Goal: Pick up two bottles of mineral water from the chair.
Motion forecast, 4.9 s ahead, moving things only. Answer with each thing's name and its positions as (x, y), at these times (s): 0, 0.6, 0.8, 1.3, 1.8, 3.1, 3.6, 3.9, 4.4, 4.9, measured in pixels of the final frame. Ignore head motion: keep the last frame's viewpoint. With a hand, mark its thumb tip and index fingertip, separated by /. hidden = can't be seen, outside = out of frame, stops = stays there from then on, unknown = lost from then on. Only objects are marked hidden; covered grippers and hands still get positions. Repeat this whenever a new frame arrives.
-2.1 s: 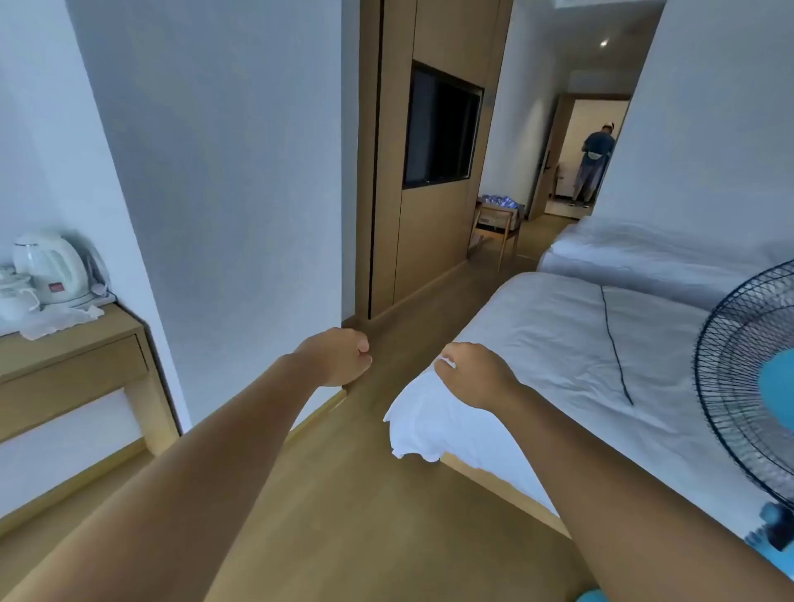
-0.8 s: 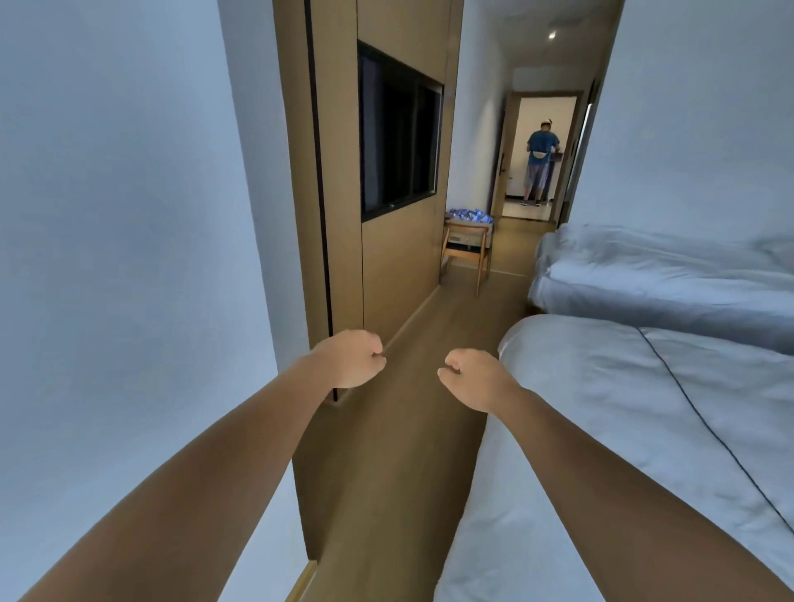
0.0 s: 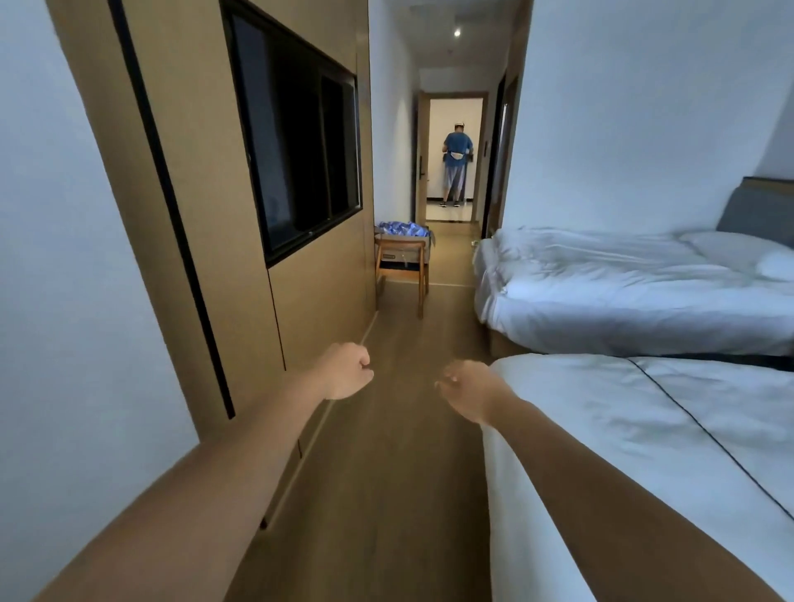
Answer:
left hand: (372, 365)/(369, 358) (394, 275)/(392, 274) (404, 259)/(402, 258) (403, 239)/(401, 239) (405, 219)/(403, 222) (405, 204)/(403, 205) (398, 213)/(397, 213) (399, 221)/(398, 222) (400, 224)/(396, 230) (406, 224)/(400, 233)
right hand: (438, 380)/(441, 376) (429, 283)/(431, 287) (434, 265)/(436, 269) (426, 242)/(427, 246) (425, 223)/(425, 224) (419, 208)/(421, 209) (411, 218)/(413, 215) (410, 229)/(408, 226) (412, 227)/(411, 227) (411, 214)/(410, 215)

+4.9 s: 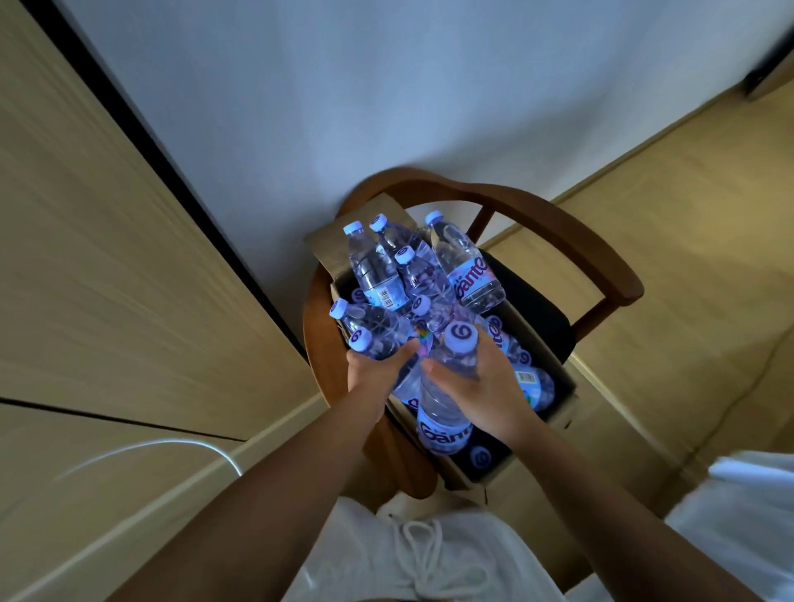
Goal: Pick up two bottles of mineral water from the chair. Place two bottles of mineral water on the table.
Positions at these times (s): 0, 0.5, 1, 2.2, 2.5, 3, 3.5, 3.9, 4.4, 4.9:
water bottle with colorful label: (388, 362) (388, 363) (140, 513) hidden hidden hidden hidden hidden hidden hidden
water bottle with Ganten label: (449, 389) (444, 388) (158, 543) hidden hidden hidden hidden hidden hidden hidden
left hand: (417, 337)/(383, 343) (410, 344)/(375, 337) (150, 468)/(139, 466) unknown
right hand: (422, 362)/(433, 342) (417, 354)/(431, 338) (154, 453)/(176, 459) unknown

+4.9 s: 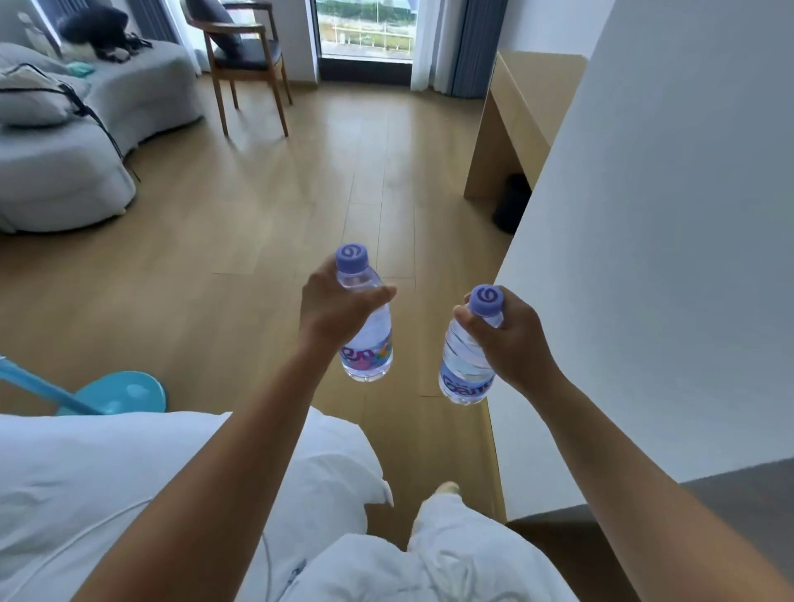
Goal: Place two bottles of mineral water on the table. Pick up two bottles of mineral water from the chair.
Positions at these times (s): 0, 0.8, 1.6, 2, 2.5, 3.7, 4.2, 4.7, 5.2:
water bottle with colorful label: (363, 314) (405, 176) (452, 102) (510, 97) (576, 120) (643, 144) (650, 137) (650, 137) hidden
water bottle with Ganten label: (471, 345) (470, 156) (489, 87) (544, 71) (603, 89) (653, 99) (655, 99) (655, 99) hidden
left hand: (392, 284)/(369, 276) (437, 111)/(423, 102) (472, 38)/(463, 36) (529, 31)/(524, 26) (591, 48)/(591, 35) (652, 59)/(662, 52) (641, 46)/(660, 39) (548, 54)/(558, 56) (451, 68)/(450, 78)
right hand: (458, 305)/(465, 307) (463, 111)/(469, 113) (488, 44)/(492, 50) (545, 30)/(547, 36) (609, 47)/(611, 50) (660, 56)/(669, 65) (634, 72)/(644, 74) (524, 65)/(531, 71) (414, 76)/(412, 86)

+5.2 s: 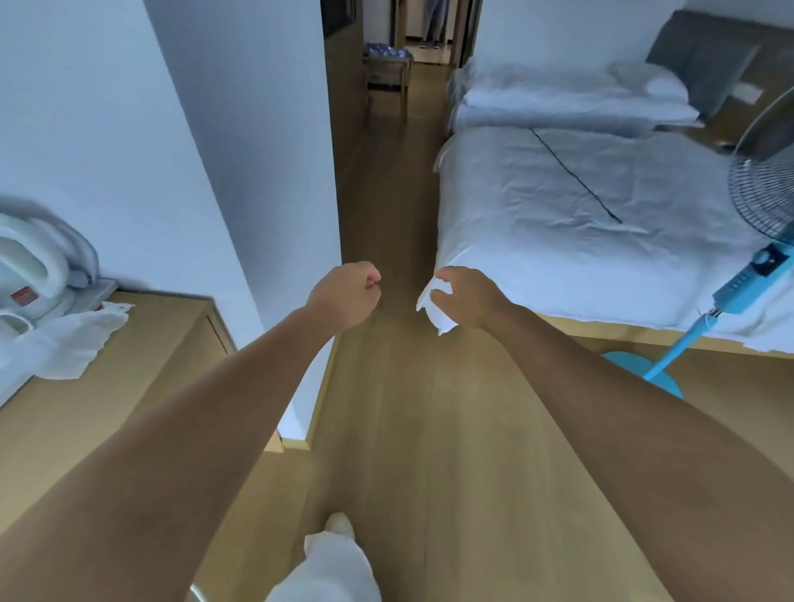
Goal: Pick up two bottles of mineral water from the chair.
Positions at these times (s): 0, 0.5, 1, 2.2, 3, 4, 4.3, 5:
left hand: (370, 278)/(374, 273) (404, 202)/(402, 205) (394, 144)/(390, 151) (406, 66)/(403, 72) (403, 46)/(402, 51) (413, 35)/(412, 37) (411, 30)/(410, 31) (406, 27)/(405, 30)
right hand: (433, 286)/(437, 268) (442, 199)/(450, 189) (420, 147)/(428, 145) (419, 66)/(424, 71) (414, 51)/(418, 56) (418, 39)/(421, 43) (415, 33)/(417, 37) (415, 29)/(416, 32)

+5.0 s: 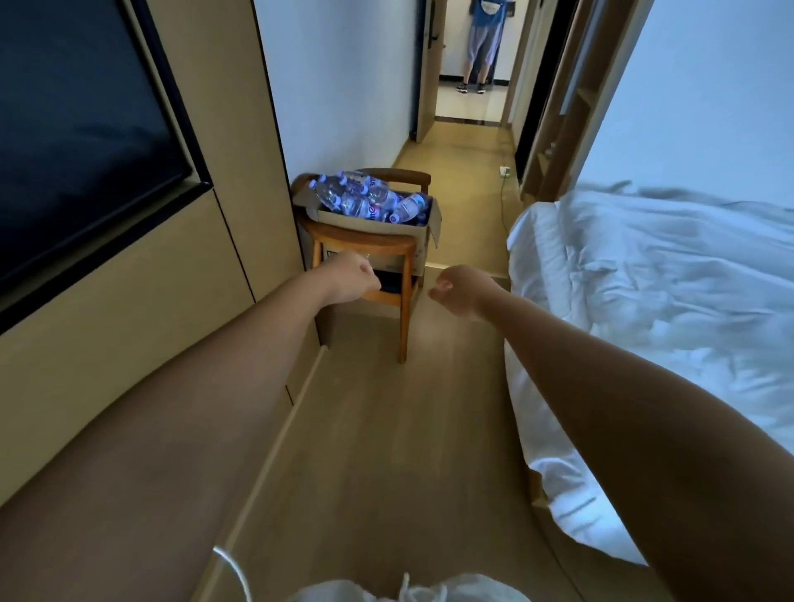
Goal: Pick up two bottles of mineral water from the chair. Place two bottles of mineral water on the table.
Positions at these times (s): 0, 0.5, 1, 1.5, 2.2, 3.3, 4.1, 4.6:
water bottle with colorful label: (362, 209) (362, 209) (362, 209) (362, 209) (362, 209) (359, 214) (357, 168) (344, 181)
water bottle with rainbow and barcode label: (408, 209) (408, 209) (408, 209) (408, 209) (411, 210) (404, 180) (395, 166) (372, 180)
left hand: (379, 281)/(376, 290) (386, 216)/(383, 223) (367, 193)/(366, 199) (375, 191)/(375, 194) (370, 211)/(371, 213) (358, 199)/(337, 223) (365, 155)/(347, 156) (353, 170)/(331, 171)
right hand: (428, 288)/(432, 286) (419, 224)/(421, 226) (405, 199)/(407, 198) (406, 206)/(396, 195) (405, 220)/(387, 212) (392, 177)/(401, 166) (383, 163)/(388, 151) (366, 180)/(359, 171)

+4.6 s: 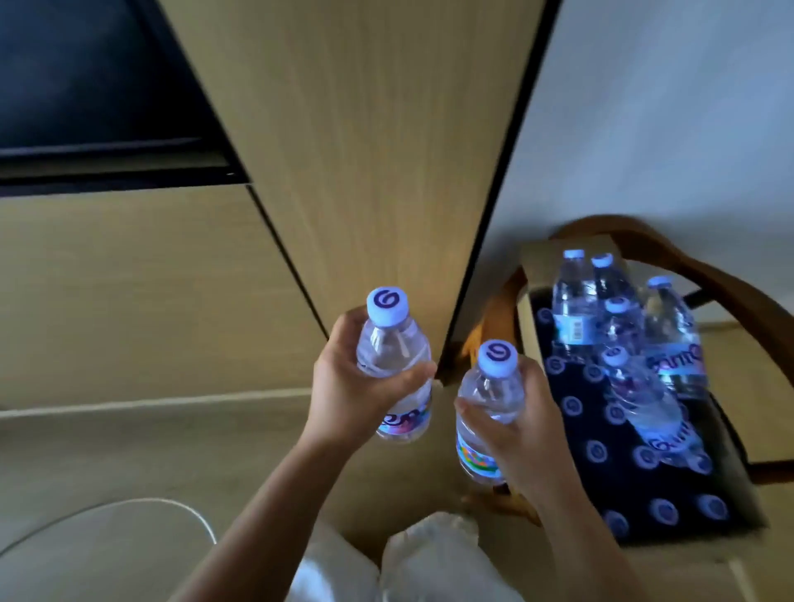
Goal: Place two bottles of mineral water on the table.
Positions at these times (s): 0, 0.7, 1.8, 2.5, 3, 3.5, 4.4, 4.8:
water bottle with colorful label: (395, 365) outside outside hidden hidden hidden hidden hidden
water bottle with rainbow and barcode label: (489, 412) outside outside hidden hidden hidden hidden hidden
left hand: (428, 370)/(392, 324) outside outside unknown
right hand: (456, 404)/(479, 372) outside outside unknown

